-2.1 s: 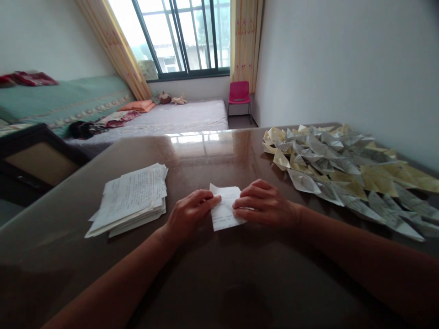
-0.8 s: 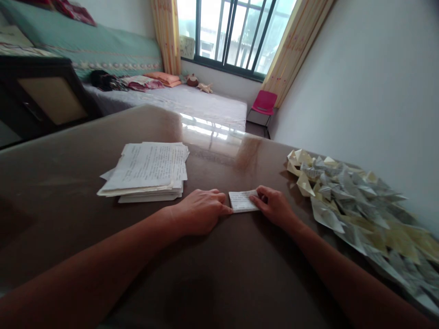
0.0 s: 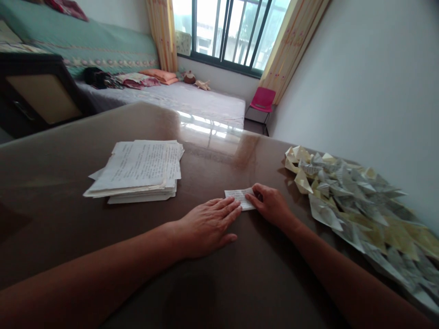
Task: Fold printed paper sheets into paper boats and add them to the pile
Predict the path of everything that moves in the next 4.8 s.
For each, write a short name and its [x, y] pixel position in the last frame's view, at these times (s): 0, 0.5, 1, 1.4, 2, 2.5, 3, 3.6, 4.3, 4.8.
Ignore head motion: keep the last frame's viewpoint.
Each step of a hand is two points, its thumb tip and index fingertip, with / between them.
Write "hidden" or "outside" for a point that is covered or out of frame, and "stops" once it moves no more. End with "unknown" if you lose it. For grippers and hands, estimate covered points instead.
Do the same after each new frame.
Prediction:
small white printed paper sheet: [240, 199] [242, 199] [241, 200] [241, 198] [241, 190] [244, 192] [244, 196] [238, 195] stops
left hand: [237, 240]/[243, 212] [231, 231]/[237, 218] [231, 223]/[230, 219] [230, 207]/[225, 206] [232, 202]/[238, 186] [231, 198]/[240, 189] [236, 208]/[236, 207] [226, 208]/[232, 211] [226, 211]/[235, 207] [233, 218]/[242, 211]
right hand: [248, 195]/[256, 200] [252, 194]/[253, 188] [254, 214]/[254, 219] [255, 209]/[252, 210] [257, 203]/[251, 198] [255, 190]/[254, 175] [249, 213]/[248, 192] [248, 205]/[256, 211] [246, 203]/[254, 207] [246, 203]/[254, 207]

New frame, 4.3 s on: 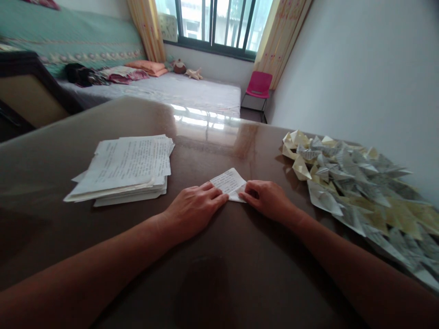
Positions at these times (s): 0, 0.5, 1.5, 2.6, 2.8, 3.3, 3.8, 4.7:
small white printed paper sheet: [230, 186] [230, 185] [233, 186] [239, 195] [239, 194] [241, 193] stops
left hand: [219, 205]/[229, 200] [227, 211]/[236, 203] [211, 192]/[222, 186] [236, 216]/[236, 215] [234, 203]/[228, 205] [233, 198]/[228, 200] stops
right hand: [241, 194]/[250, 199] [241, 194]/[250, 198] [249, 205]/[241, 200] [250, 205]/[245, 203] [250, 204]/[244, 202] [251, 203]/[245, 202] [256, 205]/[248, 204] [256, 212]/[250, 213]

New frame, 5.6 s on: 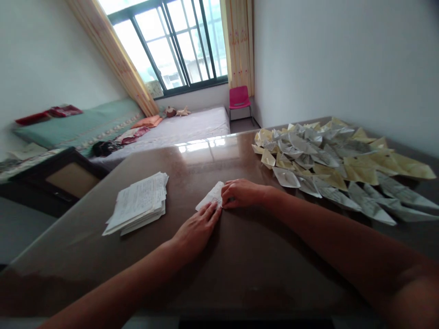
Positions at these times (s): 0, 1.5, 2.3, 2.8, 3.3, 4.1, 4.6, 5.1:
left hand: [209, 224]/[222, 209] [218, 202]/[208, 198] [220, 201]/[213, 198] [218, 196]/[217, 198] [220, 215]/[221, 200] [209, 201]/[212, 202] [209, 199]/[212, 194] [215, 208]/[220, 199]
right hand: [226, 207]/[224, 208] [226, 206]/[221, 204] [227, 200]/[222, 198] [222, 205]/[219, 204] unknown

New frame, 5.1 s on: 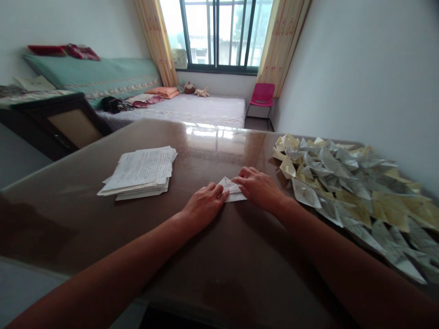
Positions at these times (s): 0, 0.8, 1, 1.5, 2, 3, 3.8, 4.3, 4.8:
small white printed paper sheet: [230, 191] [225, 191] [226, 191] [229, 194] [230, 195] [220, 171] [227, 185] stops
left hand: [223, 201]/[229, 193] [207, 198]/[207, 202] [211, 194]/[211, 198] [212, 195]/[213, 197] [211, 196]/[214, 197] [219, 176]/[214, 169] [216, 190]/[216, 193] [216, 185]/[215, 186] [221, 193]/[231, 187]
right hand: [240, 189]/[235, 185] [240, 192]/[243, 193] [235, 190]/[241, 185] [236, 195]/[240, 187] [240, 196]/[243, 194] [233, 182]/[233, 182] [241, 188]/[240, 189] [242, 188]/[241, 185] [241, 187]/[241, 185]

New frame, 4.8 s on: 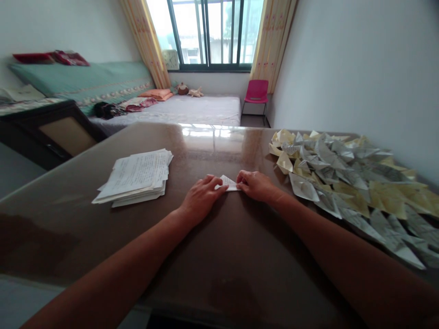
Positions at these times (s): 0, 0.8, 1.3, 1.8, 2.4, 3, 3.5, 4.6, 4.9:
small white printed paper sheet: [227, 184] [228, 184] [234, 184] [232, 182] [235, 185] [236, 185] [233, 185] [225, 205] [225, 206]
left hand: [218, 192]/[228, 186] [211, 196]/[218, 194] [233, 189]/[236, 182] [235, 192]/[233, 193] [236, 192]/[239, 189] [234, 186]/[235, 178] [234, 188]/[231, 178] [235, 197]/[226, 191] [235, 195]/[230, 189]
right hand: [239, 185]/[239, 183] [251, 196]/[250, 197] [243, 188]/[240, 184] [248, 180]/[246, 186] [246, 187]/[240, 186] [241, 185]/[241, 186] [242, 185]/[241, 182] [243, 189]/[239, 187] [241, 189]/[235, 187]

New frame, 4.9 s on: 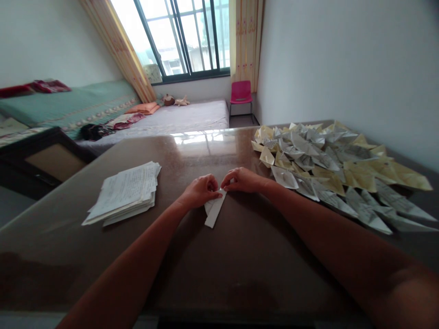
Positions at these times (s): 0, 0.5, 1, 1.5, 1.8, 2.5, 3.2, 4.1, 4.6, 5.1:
small white printed paper sheet: [214, 208] [212, 193] [218, 176] [217, 189] [215, 193] [219, 189] [219, 191] [220, 190] [221, 192] [214, 185]
left hand: [221, 196]/[217, 191] [214, 183]/[214, 176] [220, 186]/[224, 182] [214, 190]/[221, 189] [208, 195]/[215, 195] [214, 185]/[217, 177] [217, 186]/[218, 183] [223, 194]/[221, 190] [225, 202]/[222, 187] [215, 184]/[210, 180]
right hand: [227, 190]/[222, 189] [227, 185]/[229, 187] [224, 190]/[230, 195] [220, 185]/[226, 194] [231, 177]/[231, 179] [229, 177]/[226, 178] [227, 181]/[222, 181] [231, 177]/[221, 178] [230, 184]/[219, 184] [223, 181]/[220, 181]

